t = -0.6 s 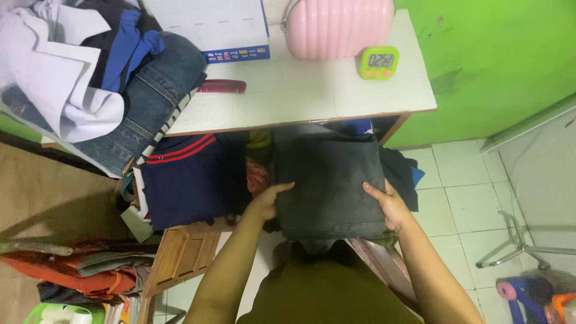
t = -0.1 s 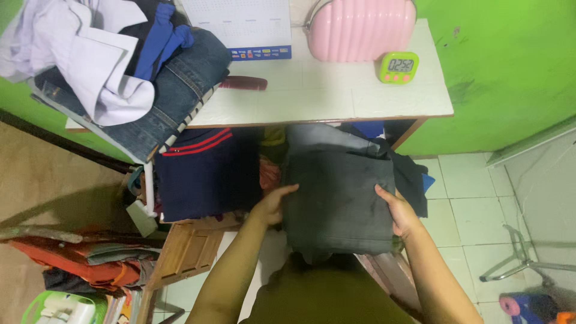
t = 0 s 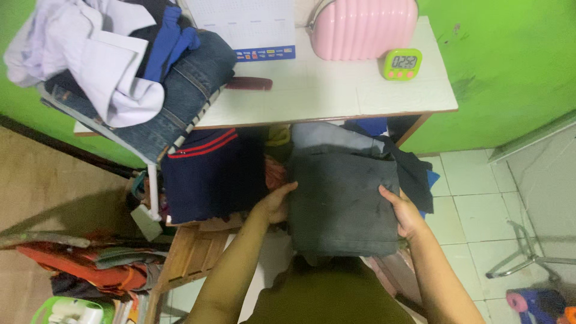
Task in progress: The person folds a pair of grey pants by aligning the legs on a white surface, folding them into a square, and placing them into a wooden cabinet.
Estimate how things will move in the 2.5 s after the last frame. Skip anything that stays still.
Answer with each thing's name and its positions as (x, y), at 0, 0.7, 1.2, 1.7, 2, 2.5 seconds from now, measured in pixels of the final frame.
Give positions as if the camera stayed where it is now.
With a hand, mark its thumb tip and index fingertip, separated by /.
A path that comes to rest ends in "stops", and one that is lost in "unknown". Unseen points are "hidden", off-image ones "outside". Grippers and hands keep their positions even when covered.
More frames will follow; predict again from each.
folded dark grey pants: (344, 205) (312, 229) (321, 233) (345, 263) (338, 272) (317, 278)
left hand: (298, 184)/(310, 189) (271, 206)/(290, 214) (301, 236)/(321, 233) (262, 239)/(300, 244) (294, 267)/(301, 263) (294, 285)/(292, 277)
right hand: (380, 187)/(378, 179) (394, 244)/(358, 224) (355, 258)/(341, 247) (374, 280)/(365, 271) (363, 288)/(364, 274) (342, 297)/(340, 292)

